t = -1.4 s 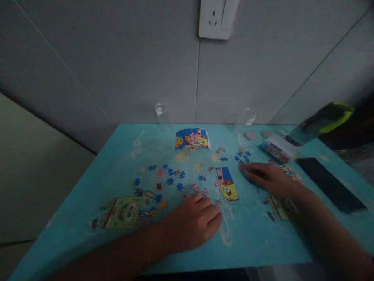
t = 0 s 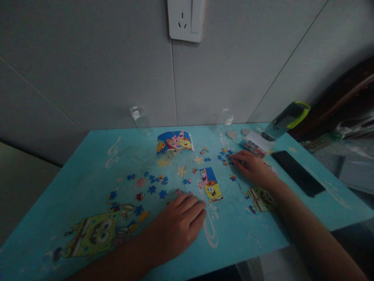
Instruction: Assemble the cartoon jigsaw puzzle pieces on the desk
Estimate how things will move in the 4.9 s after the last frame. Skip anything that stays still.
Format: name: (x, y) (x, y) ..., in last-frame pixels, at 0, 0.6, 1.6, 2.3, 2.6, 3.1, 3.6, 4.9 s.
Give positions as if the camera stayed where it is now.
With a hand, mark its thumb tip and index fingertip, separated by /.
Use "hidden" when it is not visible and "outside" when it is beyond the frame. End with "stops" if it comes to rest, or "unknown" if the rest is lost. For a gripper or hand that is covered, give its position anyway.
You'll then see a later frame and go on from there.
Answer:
left hand: (202, 220)/(208, 216) (203, 219)/(206, 216) (97, 169)/(106, 160) (127, 175)/(134, 169) (141, 185)/(147, 179) (160, 212)/(170, 207) (160, 213)/(171, 207) (173, 220)/(178, 217)
right hand: (235, 162)/(228, 157) (224, 163)/(219, 151) (232, 161)/(228, 156) (230, 162)/(226, 159) (229, 163)/(225, 160) (228, 168)/(222, 164) (219, 184)/(209, 181) (205, 229)/(200, 223)

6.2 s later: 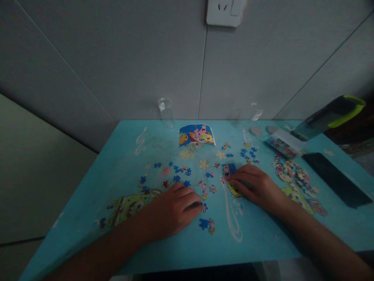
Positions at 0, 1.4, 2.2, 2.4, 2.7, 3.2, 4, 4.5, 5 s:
cartoon reference picture sheet: (197, 135) (197, 137) (197, 140) (198, 147) (197, 150) stops
left hand: (197, 212)/(204, 209) (193, 161)/(196, 154) (194, 151)/(196, 144) (194, 159)/(197, 152) (195, 163)/(198, 156) (206, 192)/(212, 182) (187, 174)/(192, 160) (189, 174)/(191, 165) (188, 175)/(191, 166)
right hand: (235, 183)/(227, 179) (243, 183)/(234, 179) (247, 176)/(240, 174) (247, 177)/(240, 175) (246, 176)/(239, 175) (245, 173)/(238, 173) (220, 177)/(214, 170) (220, 174)/(214, 166) (221, 180)/(213, 171)

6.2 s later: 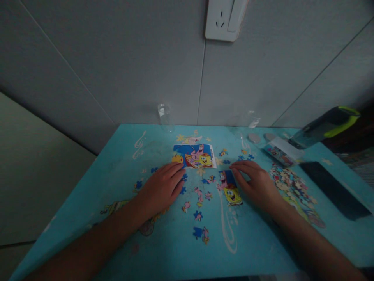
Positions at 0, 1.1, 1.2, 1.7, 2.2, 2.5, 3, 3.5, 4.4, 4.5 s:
right hand: (235, 171)/(229, 170) (220, 182)/(216, 175) (216, 184)/(211, 177) (215, 182)/(212, 179) (216, 182)/(215, 180) (217, 182)/(217, 179) (217, 182)/(217, 179) (212, 184)/(209, 180) (217, 182)/(211, 181) (219, 180)/(213, 179)

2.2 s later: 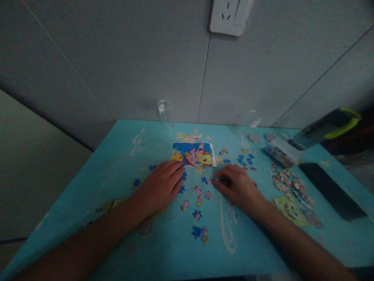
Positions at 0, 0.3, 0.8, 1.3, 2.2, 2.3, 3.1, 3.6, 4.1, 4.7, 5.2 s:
right hand: (216, 181)/(215, 179) (217, 181)/(217, 178) (217, 181)/(217, 178) (212, 183)/(208, 179) (217, 181)/(211, 180) (219, 180)/(213, 178) (226, 173)/(218, 167) (234, 169)/(228, 165) (234, 170)/(227, 166) stops

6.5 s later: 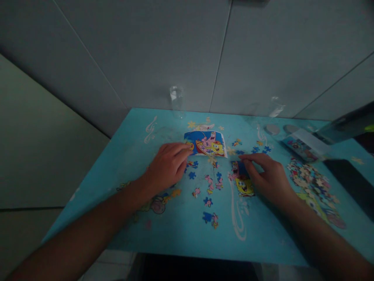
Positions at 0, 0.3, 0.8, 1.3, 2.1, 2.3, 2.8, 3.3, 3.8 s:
left hand: (185, 159)/(194, 152) (162, 136)/(169, 132) (159, 135)/(166, 131) (162, 137)/(168, 135) (159, 136)/(163, 134) (159, 136)/(164, 135) (165, 140)/(169, 138) (165, 142)/(169, 134) (160, 145)/(164, 137)
right hand: (246, 162)/(240, 158) (245, 164)/(239, 159) (244, 168)/(238, 162) (243, 169)/(238, 163) (244, 169)/(238, 163) (243, 168)/(237, 164) (241, 170)/(235, 165) (232, 184)/(222, 179) (231, 186)/(222, 181)

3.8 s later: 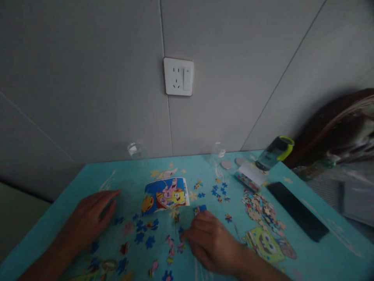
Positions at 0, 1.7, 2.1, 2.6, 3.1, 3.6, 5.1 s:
blue puzzle piece: hidden (239, 176) (240, 178) (226, 192) (226, 195) (226, 195) hidden
left hand: (115, 205)/(122, 193) (127, 215)/(132, 202) (146, 251)/(160, 236) outside/(182, 280) outside outside outside
right hand: (191, 244)/(181, 239) (244, 182)/(238, 177) (245, 183)/(238, 177) (230, 197)/(226, 194) (229, 199)/(227, 197) (231, 196)/(226, 196) (226, 186)/(225, 182)

